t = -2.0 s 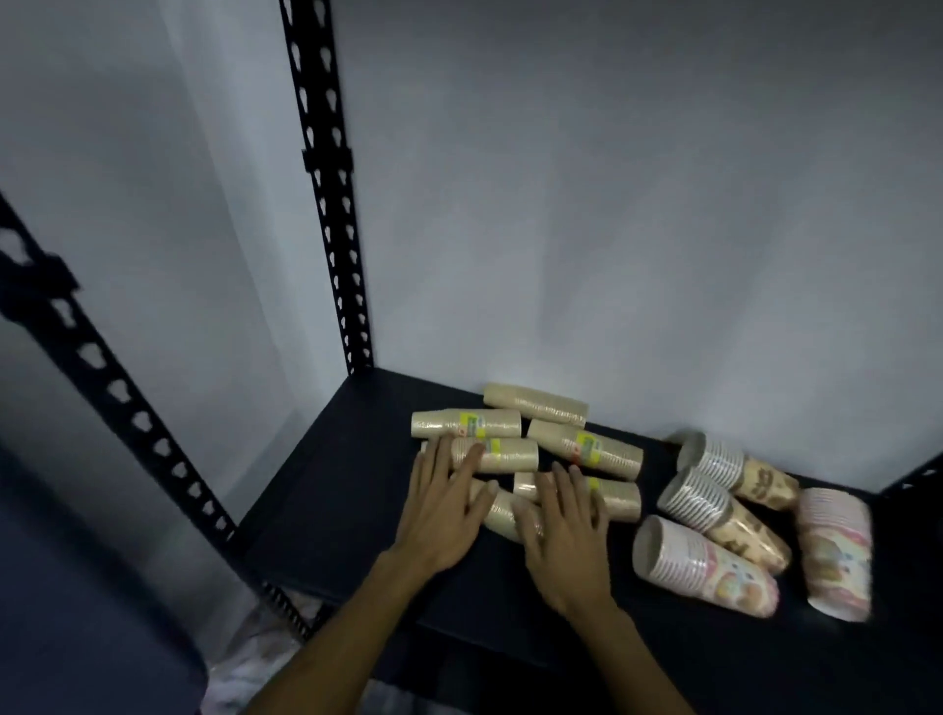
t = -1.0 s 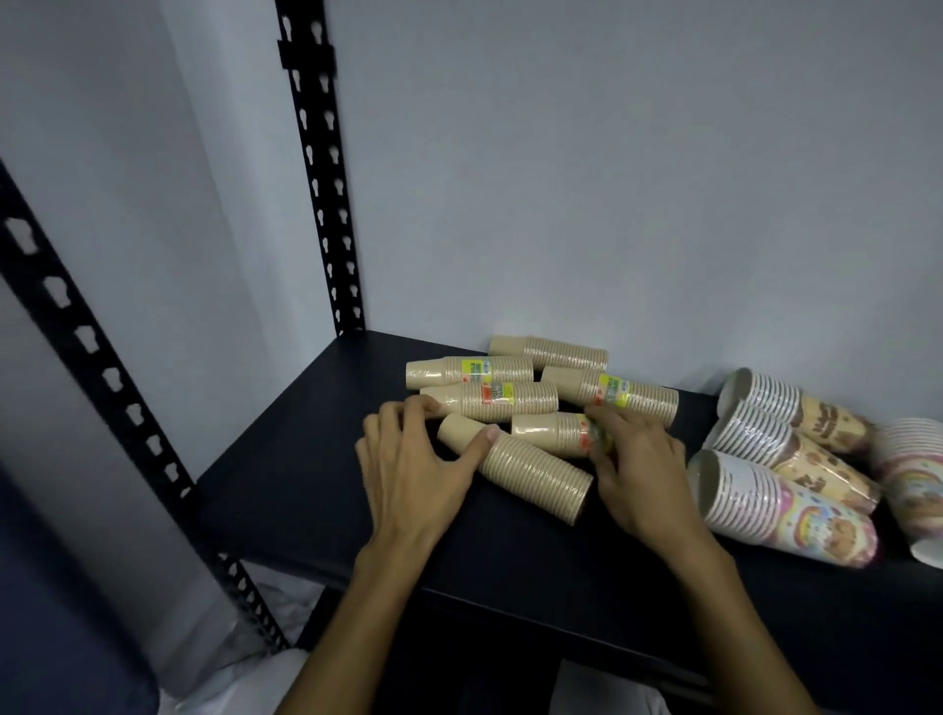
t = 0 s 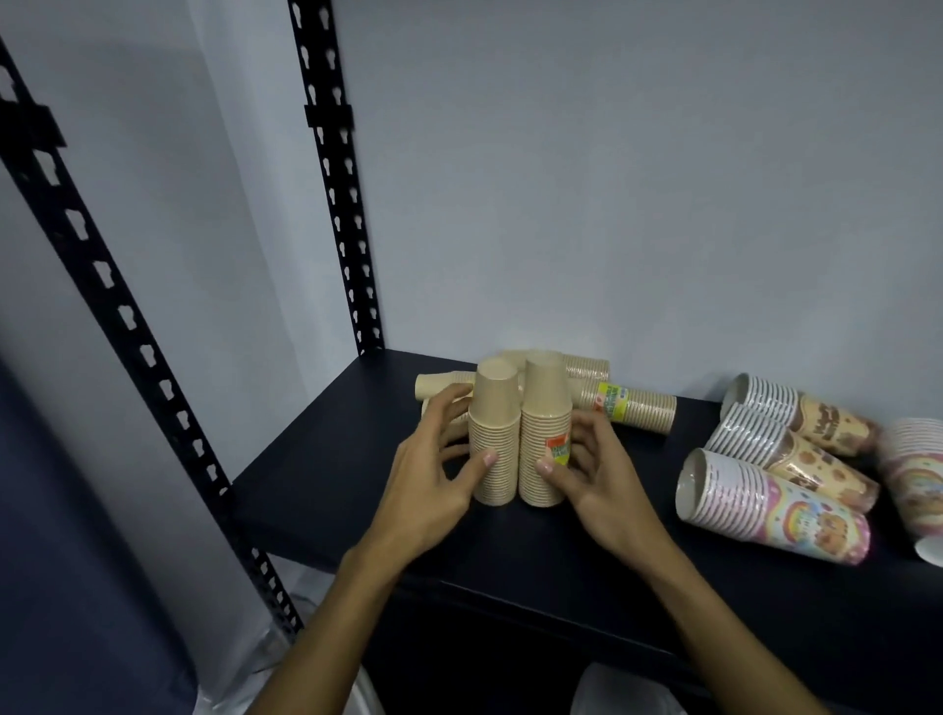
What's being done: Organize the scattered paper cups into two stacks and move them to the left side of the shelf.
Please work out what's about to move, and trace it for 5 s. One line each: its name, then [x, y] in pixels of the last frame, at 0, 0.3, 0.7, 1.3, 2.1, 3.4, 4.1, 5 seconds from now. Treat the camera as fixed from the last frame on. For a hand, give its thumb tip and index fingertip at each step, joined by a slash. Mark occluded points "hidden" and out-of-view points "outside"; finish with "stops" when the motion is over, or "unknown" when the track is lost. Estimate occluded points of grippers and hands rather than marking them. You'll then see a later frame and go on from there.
stack of small tan paper cups: [495, 432] [496, 429] [496, 436] [493, 433] [491, 433] [303, 416] [295, 406] [293, 408]
stack of small tan paper cups: [545, 429] [548, 438] [548, 439] [547, 439] [546, 436] [350, 400] [345, 393] [343, 392]
left hand: [498, 454]/[476, 386] [507, 468]/[478, 426] [511, 474]/[476, 422] [505, 471]/[481, 425] [494, 472]/[477, 428] [343, 456]/[300, 407] [333, 442]/[285, 410] [374, 535]/[319, 495]
right hand: [539, 465]/[553, 422] [538, 481]/[559, 431] [535, 480]/[559, 431] [531, 483]/[559, 431] [523, 497]/[548, 441] [346, 450]/[355, 407] [347, 442]/[365, 424] [421, 524]/[428, 478]

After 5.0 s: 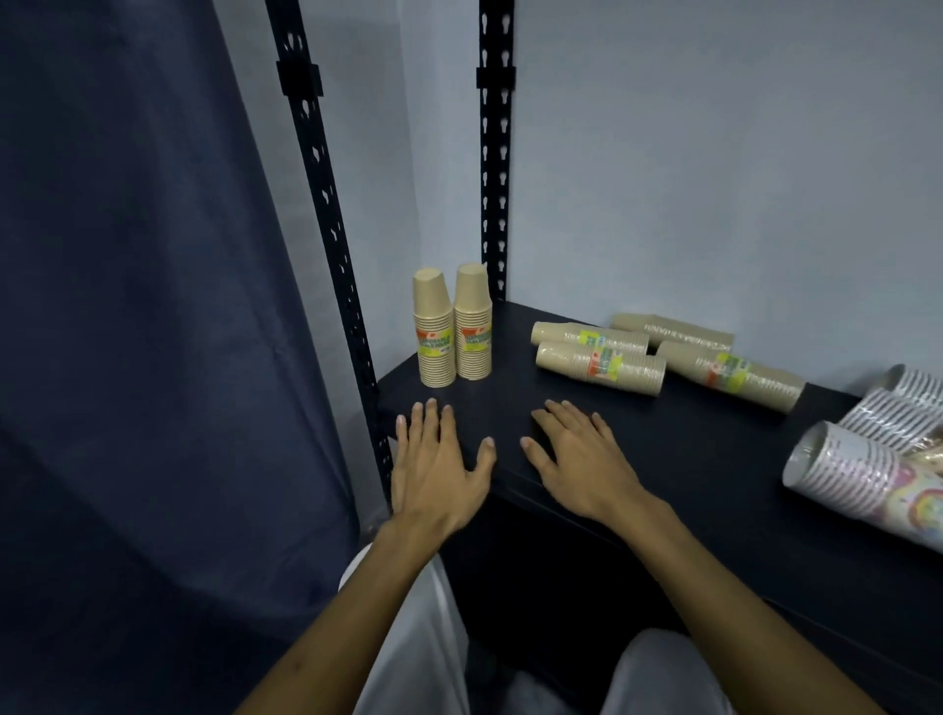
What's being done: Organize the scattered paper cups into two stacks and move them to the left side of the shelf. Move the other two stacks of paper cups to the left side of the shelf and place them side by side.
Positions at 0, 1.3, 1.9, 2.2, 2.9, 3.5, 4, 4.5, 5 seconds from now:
stack of small tan paper cups: [589, 338] [601, 320] [613, 323] [614, 324] [606, 335] [608, 336] [607, 337] [609, 340] [599, 346]
stack of small tan paper cups: [600, 366] [618, 340] [654, 314] [657, 319] [656, 325] [657, 333] [657, 335] [657, 336] [646, 344]
left hand: [487, 435]/[445, 399] [578, 315]/[556, 302] [617, 306]/[606, 281] [628, 330]/[611, 299] [613, 388]/[594, 342] [619, 390]/[595, 349] [619, 390]/[594, 350] [619, 383]/[598, 341] [609, 387]/[591, 345]
right hand: [526, 436]/[536, 405] [628, 380]/[634, 352] [651, 356]/[655, 334] [642, 371]/[653, 344] [633, 385]/[655, 330] [626, 388]/[643, 346] [629, 392]/[645, 346] [633, 390]/[650, 344] [625, 397]/[643, 354]

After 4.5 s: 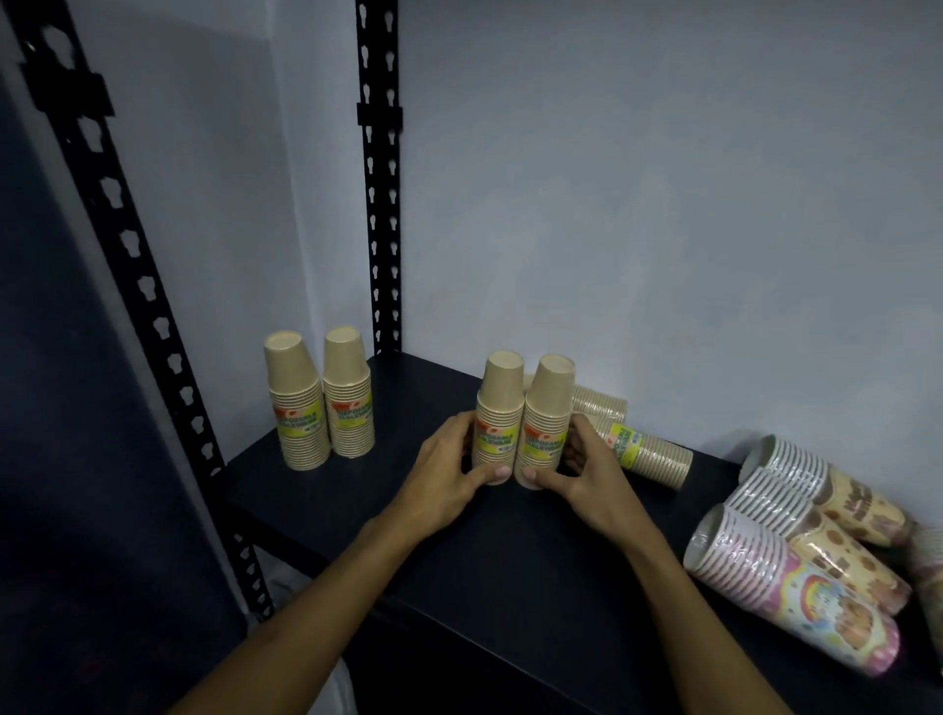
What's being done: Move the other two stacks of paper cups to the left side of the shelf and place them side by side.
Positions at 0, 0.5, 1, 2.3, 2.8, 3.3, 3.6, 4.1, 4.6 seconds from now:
stack of small tan paper cups: [498, 417] [487, 426] [353, 459] [299, 430] stops
stack of small tan paper cups: [545, 420] [536, 428] [410, 453] [353, 418] stops
left hand: [510, 464]/[490, 414] [498, 472]/[480, 420] [376, 516]/[346, 456] [317, 486]/[281, 445] [320, 485]/[285, 443] [317, 487]/[284, 448] [319, 489]/[281, 447] [344, 545]/[308, 519] [488, 517]/[475, 471]
right hand: [524, 473]/[542, 419] [515, 482]/[535, 432] [397, 511]/[417, 464] [347, 473]/[359, 421] [352, 473]/[364, 428] [352, 473]/[361, 424] [349, 477]/[359, 426] [391, 520]/[416, 496] [535, 523]/[556, 491]

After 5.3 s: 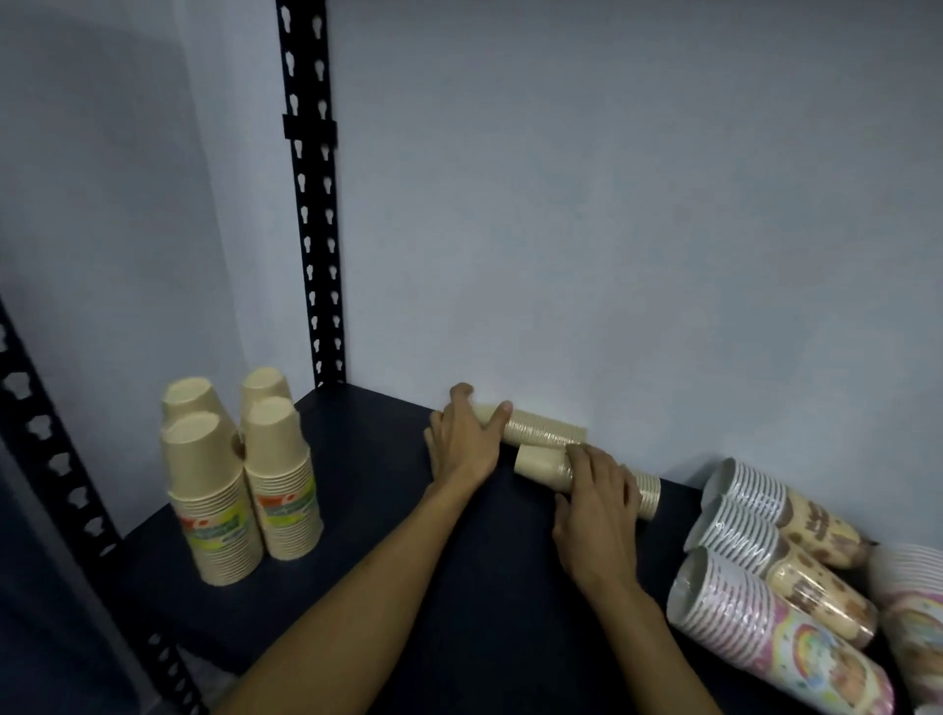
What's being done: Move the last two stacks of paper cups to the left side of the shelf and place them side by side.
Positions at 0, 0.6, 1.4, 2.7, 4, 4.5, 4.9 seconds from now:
stack of small tan paper cups: [526, 426] [492, 425] [517, 447] [514, 448] [389, 529] [244, 557] [238, 548]
stack of small tan paper cups: [586, 478] [584, 447] [568, 457] [566, 458] [453, 527] [320, 525] [310, 526]
left hand: [507, 400]/[473, 390] [484, 379]/[489, 376] [525, 481]/[517, 432] [512, 478]/[508, 441] [395, 570]/[380, 521] [263, 603]/[222, 567] [251, 601]/[191, 536]
right hand: [565, 510]/[573, 455] [577, 456]/[599, 417] [549, 484]/[579, 436] [523, 505]/[564, 453] [427, 581]/[456, 525] [297, 584]/[321, 527] [281, 588]/[320, 530]

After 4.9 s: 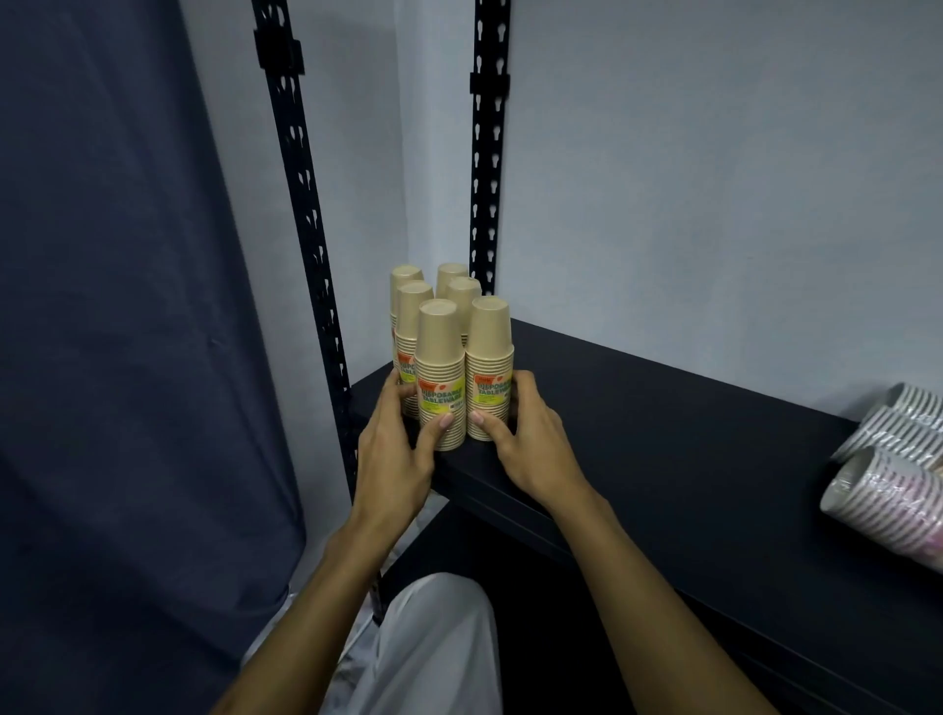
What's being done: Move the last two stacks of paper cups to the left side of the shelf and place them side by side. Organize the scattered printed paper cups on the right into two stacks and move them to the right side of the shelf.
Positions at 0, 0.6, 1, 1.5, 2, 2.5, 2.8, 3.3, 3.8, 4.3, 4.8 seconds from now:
stack of pink rainbow-print cups: [891, 506] [891, 506] [891, 506] outside outside outside outside outside outside outside outside
stack of brown birthday-print cups: [894, 439] [894, 439] [894, 439] [894, 439] [894, 439] outside outside outside outside outside outside
left hand: [448, 411]/[409, 366] [456, 417]/[400, 379] [645, 490]/[623, 457] outside/[919, 462] outside outside outside outside outside outside outside
right hand: [468, 408]/[492, 380] [482, 434]/[516, 394] [659, 500]/[677, 500] outside outside outside outside outside outside outside outside

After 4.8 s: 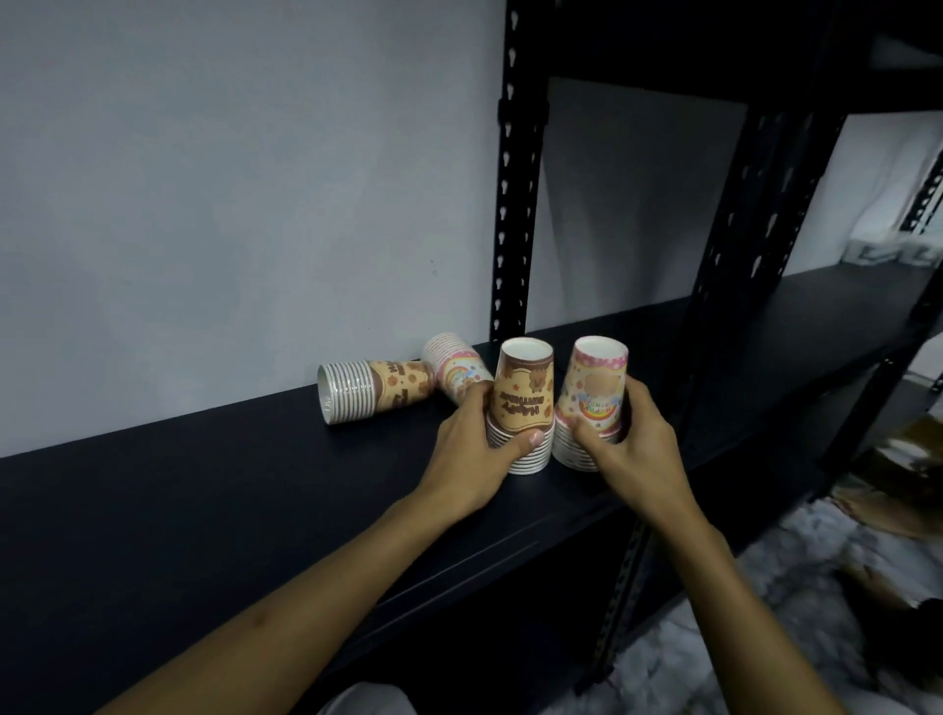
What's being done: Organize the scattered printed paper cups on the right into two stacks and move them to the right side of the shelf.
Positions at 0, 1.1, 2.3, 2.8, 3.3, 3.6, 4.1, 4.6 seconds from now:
stack of pink rainbow-print cups: [591, 402] [579, 366] stops
stack of brown birthday-print cups: [522, 405] [519, 364] stops
stack of brown birthday-print cups: [374, 388] [374, 388] [374, 388] [352, 375] [300, 356] [296, 364] stops
stack of pink rainbow-print cups: [458, 369] [458, 369] [458, 369] [458, 369] [432, 355] [433, 355] [404, 361] [384, 357]
left hand: [540, 433]/[507, 385] [534, 384]/[509, 353] [417, 456]/[402, 421] [365, 400]/[341, 348] [319, 379]/[291, 350] [324, 403]/[286, 361] stops
right hand: [572, 419]/[599, 374] [564, 381]/[594, 342] [470, 461]/[487, 444] [410, 444]/[419, 419] [413, 395]/[420, 353] [436, 388]/[443, 339] [414, 390]/[415, 349] [382, 341]/[431, 305]

